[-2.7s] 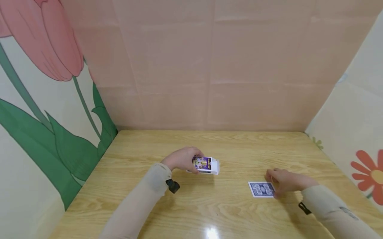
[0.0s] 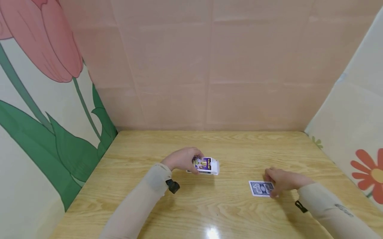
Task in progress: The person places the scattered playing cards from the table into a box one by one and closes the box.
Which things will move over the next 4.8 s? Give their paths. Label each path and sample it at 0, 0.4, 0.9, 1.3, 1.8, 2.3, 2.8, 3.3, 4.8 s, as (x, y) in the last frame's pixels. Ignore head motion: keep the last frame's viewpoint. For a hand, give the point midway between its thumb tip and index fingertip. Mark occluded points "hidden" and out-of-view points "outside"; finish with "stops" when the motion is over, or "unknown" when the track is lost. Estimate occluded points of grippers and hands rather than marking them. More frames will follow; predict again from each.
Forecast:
blue-backed playing card: (263, 189) (264, 189) (264, 189) (265, 188) (265, 189) (262, 187) (261, 183) (249, 169) (228, 168)
right hand: (278, 190) (279, 190) (279, 190) (279, 190) (277, 191) (276, 190) (274, 186) (262, 171) (240, 169)

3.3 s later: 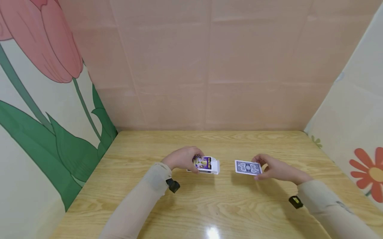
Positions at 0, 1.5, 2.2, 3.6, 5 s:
blue-backed playing card: (248, 168) (227, 167) (226, 166) (220, 163) (218, 163)
right hand: (261, 170) (239, 168) (237, 167) (234, 166) (230, 165)

